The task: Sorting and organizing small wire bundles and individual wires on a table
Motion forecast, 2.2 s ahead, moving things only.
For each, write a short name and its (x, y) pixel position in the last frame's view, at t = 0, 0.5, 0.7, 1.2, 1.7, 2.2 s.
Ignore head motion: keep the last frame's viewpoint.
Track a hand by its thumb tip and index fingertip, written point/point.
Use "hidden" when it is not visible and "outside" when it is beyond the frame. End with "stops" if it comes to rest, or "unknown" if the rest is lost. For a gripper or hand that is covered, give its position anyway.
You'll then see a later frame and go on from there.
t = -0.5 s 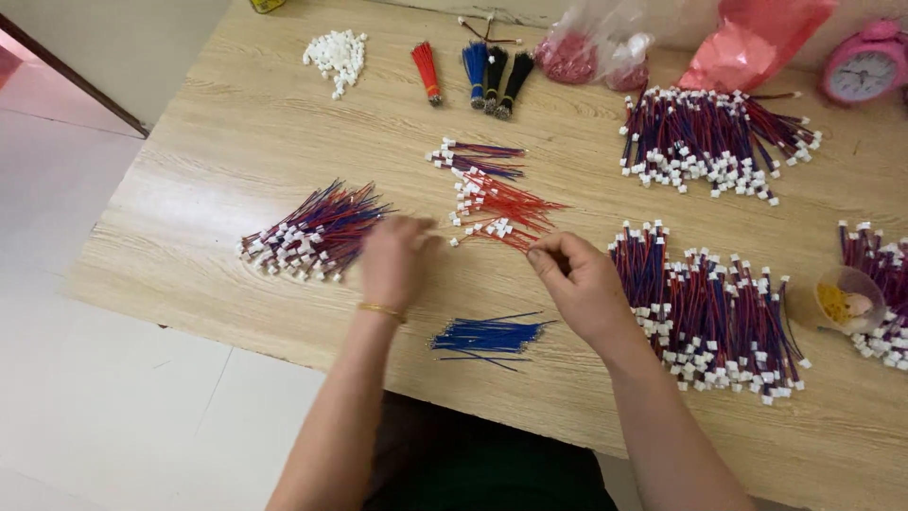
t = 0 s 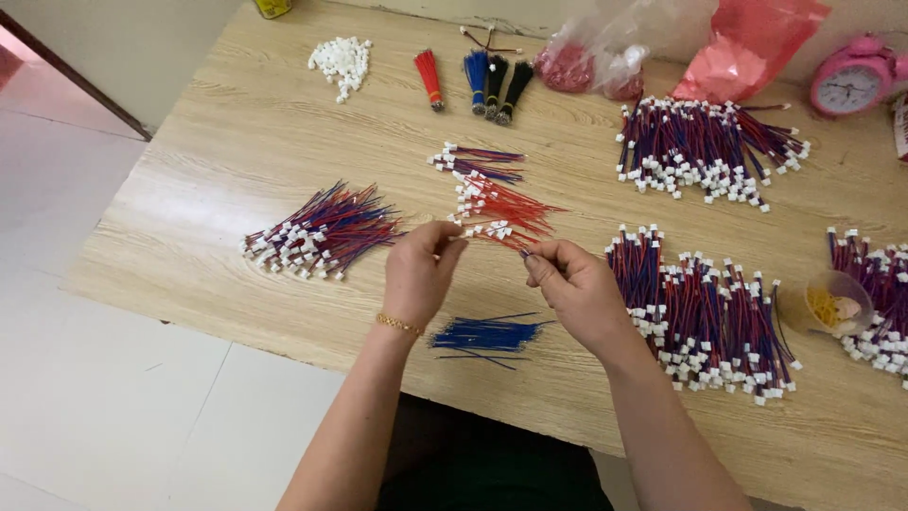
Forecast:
red wire with white connector: (485, 238) (499, 262) (498, 263) (499, 270) (500, 273) (347, 220)
single blue wire: (531, 257) (526, 264) (531, 265) (529, 269) (526, 275) (350, 222)
left hand: (462, 242)/(460, 232) (501, 265)/(504, 259) (494, 265)/(504, 255) (494, 270)/(503, 256) (500, 273)/(507, 261) (343, 221)/(348, 211)
right hand: (532, 258)/(525, 252) (523, 269)/(517, 262) (522, 272)/(521, 265) (518, 272)/(520, 268) (512, 276)/(514, 278) (562, 240)/(547, 241)

